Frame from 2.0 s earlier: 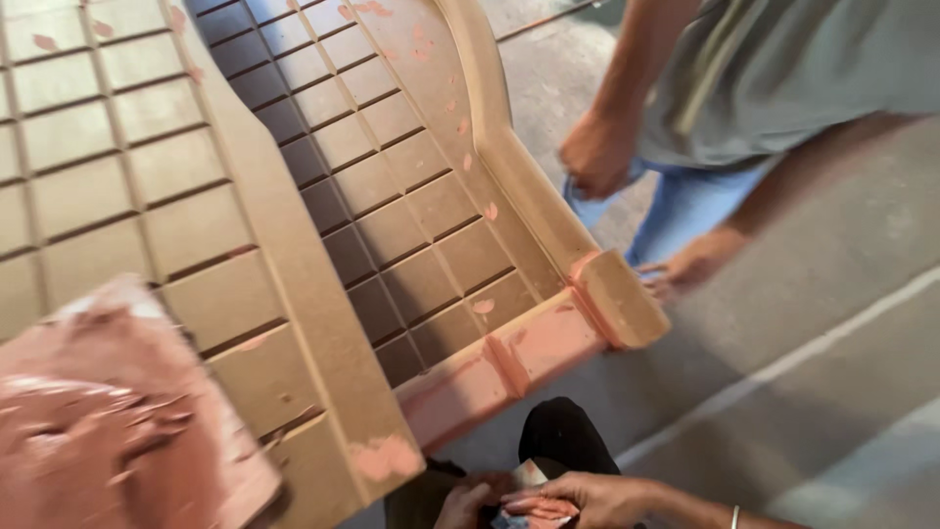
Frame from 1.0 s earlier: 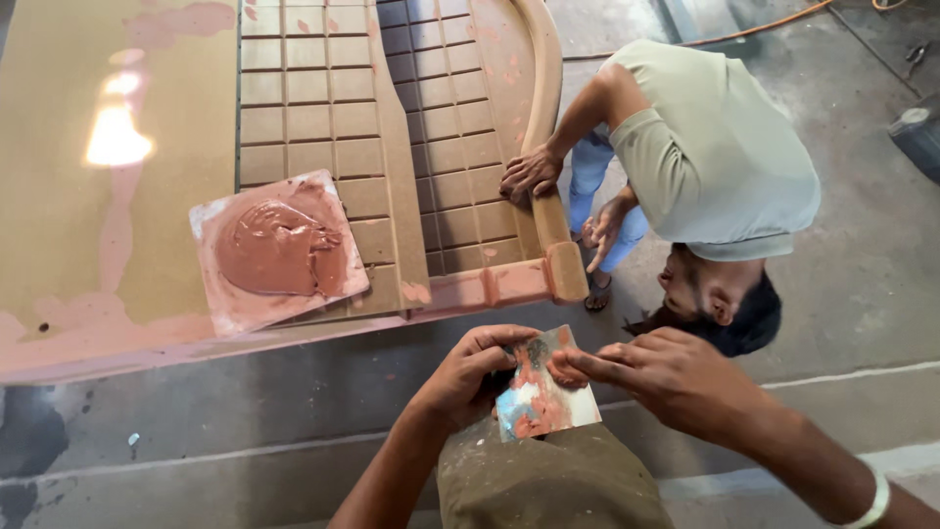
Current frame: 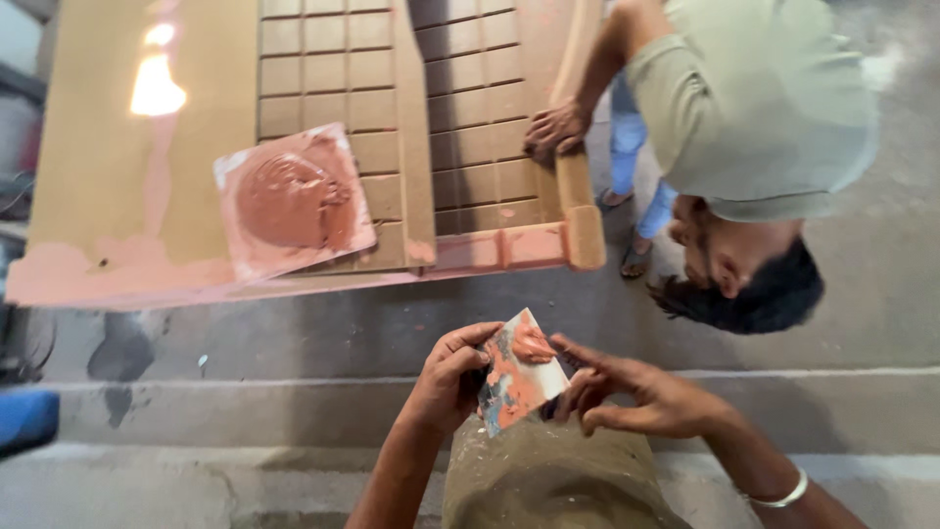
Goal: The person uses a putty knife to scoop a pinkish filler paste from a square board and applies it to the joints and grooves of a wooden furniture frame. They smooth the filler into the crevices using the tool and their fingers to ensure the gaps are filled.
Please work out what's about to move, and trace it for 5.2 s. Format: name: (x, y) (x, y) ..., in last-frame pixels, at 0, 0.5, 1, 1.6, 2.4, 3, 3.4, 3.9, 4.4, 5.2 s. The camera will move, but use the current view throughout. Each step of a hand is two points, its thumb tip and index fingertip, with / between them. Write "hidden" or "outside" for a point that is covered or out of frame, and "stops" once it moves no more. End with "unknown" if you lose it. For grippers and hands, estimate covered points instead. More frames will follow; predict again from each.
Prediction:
flat metal putty knife with dark grip: (519, 373) (422, 362) (340, 210) (337, 234) (271, 223) (265, 242) (272, 224) (257, 261) (259, 247) (257, 244)
left hand: (483, 360)/(507, 335) (386, 353)/(410, 323) (302, 285)/(296, 264) (249, 275)/(214, 260) (249, 279)/(211, 262) (241, 284)/(206, 261) (246, 284)/(208, 260) (246, 283)/(201, 262) (250, 282)/(208, 260) (261, 286)/(216, 261)
right hand: (585, 422)/(558, 329) (475, 386)/(440, 309) (344, 213)/(348, 207) (335, 232)/(340, 237) (284, 233)/(278, 224) (272, 249)/(272, 238) (281, 242)/(278, 234) (259, 259)/(250, 249) (266, 259)/(264, 251) (265, 262)/(261, 251)

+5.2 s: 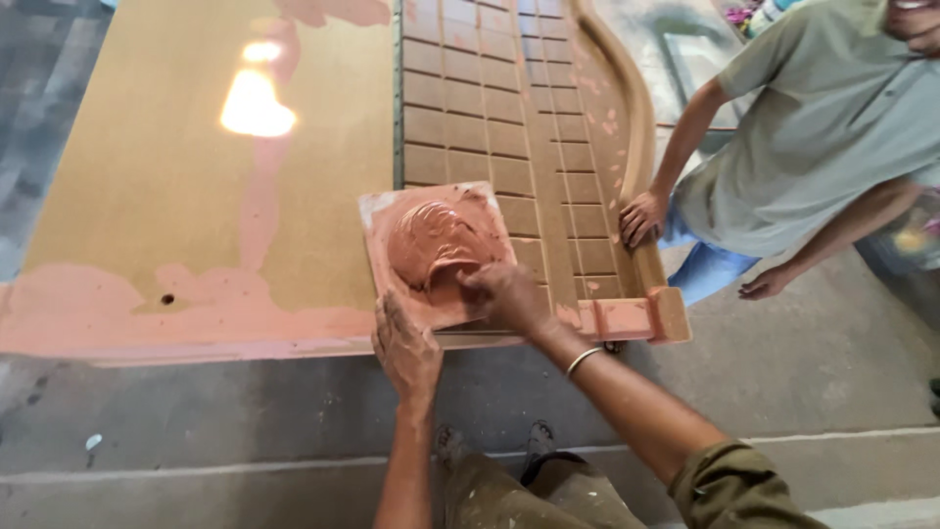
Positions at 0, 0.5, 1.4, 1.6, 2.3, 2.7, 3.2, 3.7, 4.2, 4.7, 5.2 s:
flat metal putty knife with dark grip: (458, 282) (452, 275) (510, 296) (507, 290) (679, 243) (637, 275) (606, 299) (603, 294) (613, 300) (603, 304) (563, 308)
left hand: (426, 328)/(389, 293) (430, 325)/(390, 292) (458, 326)/(419, 289) (447, 331)/(412, 292) (660, 314)/(663, 313) (635, 309)/(637, 309) (623, 350)/(618, 343) (627, 347)/(623, 340) (604, 320)/(601, 314) (600, 322)/(597, 316) (583, 335)/(580, 330)
right hand: (466, 302)/(459, 289) (462, 298)/(452, 283) (517, 315)/(508, 302) (522, 318)/(522, 314) (690, 250)/(678, 247) (650, 275)/(640, 271) (623, 303)/(611, 295) (612, 300)/(600, 299) (628, 308)/(613, 299) (617, 308)/(603, 297) (579, 310)/(567, 302)

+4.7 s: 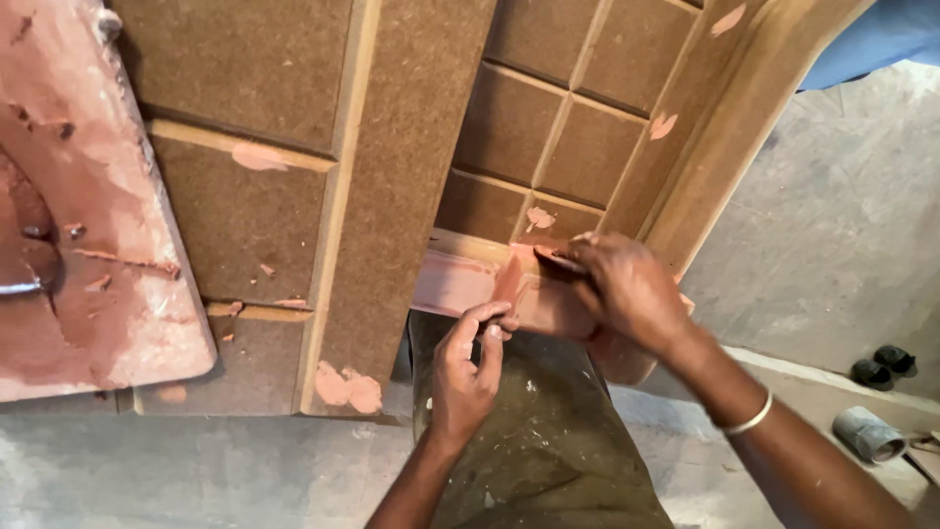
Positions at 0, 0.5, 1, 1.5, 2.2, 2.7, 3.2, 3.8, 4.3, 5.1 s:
flat metal putty knife with dark grip: (560, 260) (447, 236) (453, 238) (441, 239) hidden hidden (428, 213) (526, 303) hidden outside
left hand: (496, 325)/(503, 304) (444, 326)/(453, 307) (431, 326)/(440, 304) (420, 324)/(421, 304) (417, 345)/(405, 319) (421, 341)/(413, 318) (421, 338)/(423, 318) (442, 409)/(452, 391) outside unknown
right hand: (581, 286)/(571, 245) (481, 259)/(469, 224) (474, 258)/(466, 227) (453, 253)/(451, 226) (393, 266)/(403, 232) (389, 251)/(381, 219) (451, 245)/(449, 226) (538, 306)/(523, 315) unknown

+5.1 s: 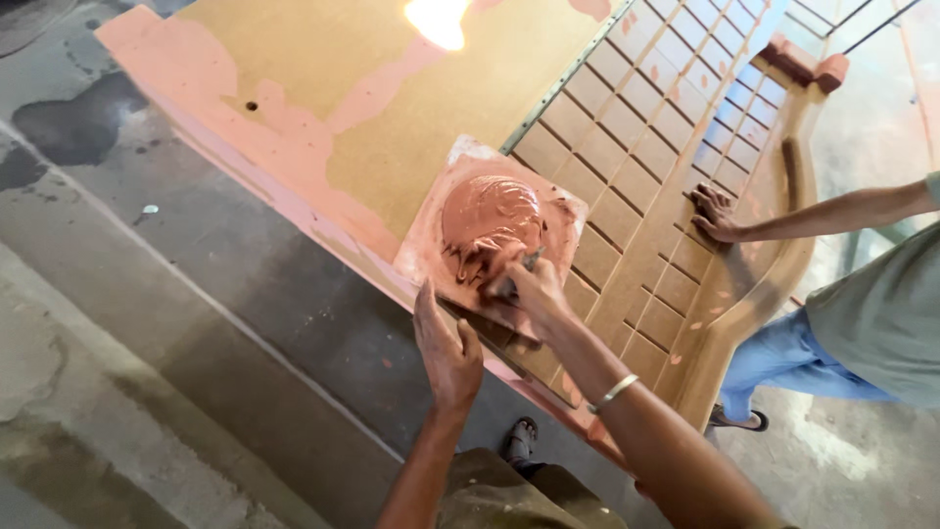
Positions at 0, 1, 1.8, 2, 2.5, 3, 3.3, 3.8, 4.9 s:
flat metal putty knife with dark grip: (508, 273) (618, 355) (744, 464) (720, 483) (725, 481) (718, 400) (705, 392) (704, 413) (715, 422)
left hand: (463, 324)/(428, 282) (588, 383)/(600, 391) (722, 458)/(716, 424) (699, 473)/(687, 442) (708, 464)/(704, 435) (701, 415)/(692, 394) (694, 406)/(684, 389) (694, 424)/(684, 408) (712, 443)/(709, 434)
right hand: (513, 268)/(506, 268) (655, 361)/(637, 358) (886, 424)/(828, 417) (852, 462)/(829, 443) (812, 436)/(791, 415) (662, 336)/(641, 317) (607, 328)/(594, 321) (671, 347)/(652, 338) (696, 383)/(686, 382)

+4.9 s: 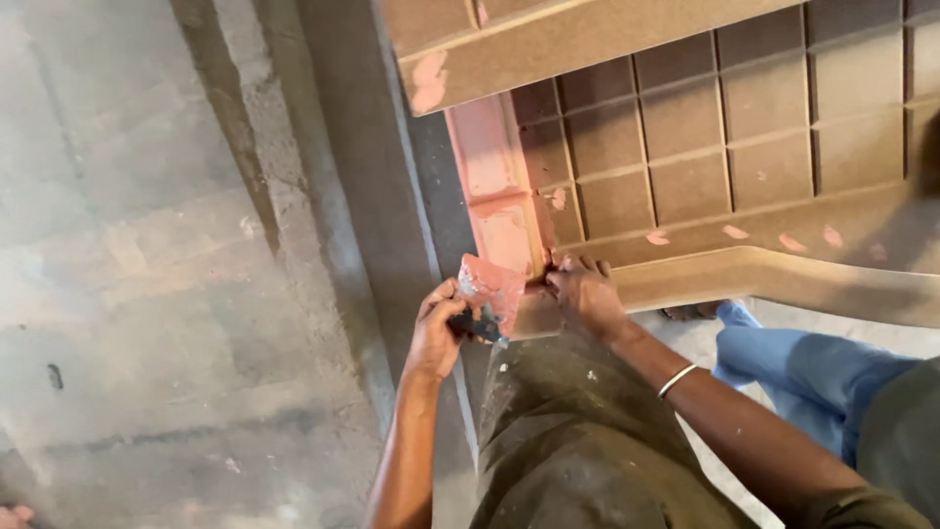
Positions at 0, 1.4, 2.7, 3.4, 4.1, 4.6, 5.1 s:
flat metal putty knife with dark grip: (488, 300) (357, 395) (314, 195) (289, 235) (369, 264) (478, 253) (462, 329)
left hand: (457, 304)/(467, 299) (328, 351)/(384, 338) (273, 197)/(299, 166) (257, 198)/(290, 172) (333, 237)/(373, 213) (433, 252)/(469, 214) (426, 317)/(448, 281)
right hand: (554, 288)/(551, 282) (416, 426)/(326, 348) outside (285, 257)/(138, 142) (426, 359)/(356, 226) (541, 275)/(428, 198) (587, 262)/(563, 218)

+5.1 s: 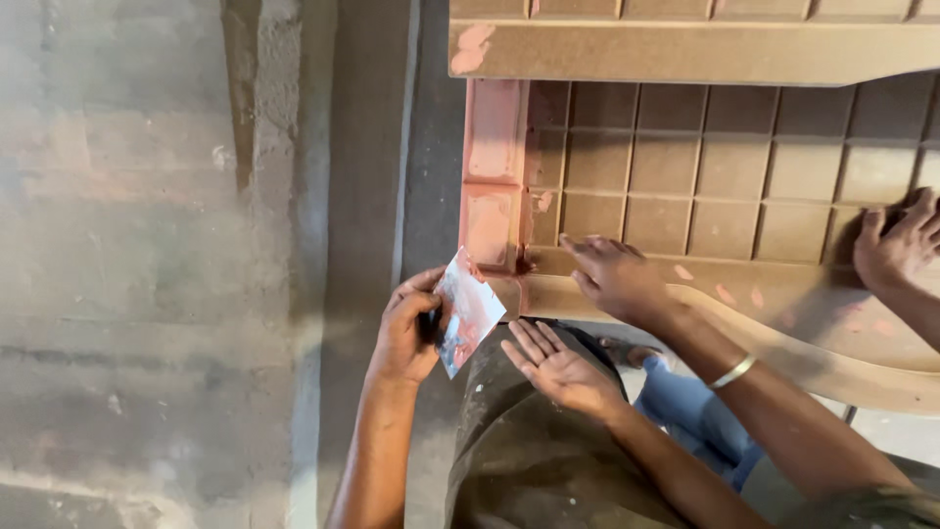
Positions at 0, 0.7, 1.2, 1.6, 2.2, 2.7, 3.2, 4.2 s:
flat metal putty knife with dark grip: (466, 312) (463, 321) (500, 322) (464, 350) (439, 345) (475, 376) (506, 385) (506, 367)
left hand: (435, 296)/(460, 268) (436, 314)/(454, 292) (473, 302)/(496, 288) (449, 327)/(482, 311) (410, 337)/(435, 313) (446, 362)/(458, 343) (484, 365)/(498, 350) (482, 352)/(498, 336)
right hand: (574, 275)/(560, 236) (559, 297)/(539, 280) (577, 346)/(517, 318) (550, 367)/(477, 341) (531, 305)/(523, 262) (514, 292)/(504, 269) (543, 365)/(511, 350) (558, 307)/(520, 300)

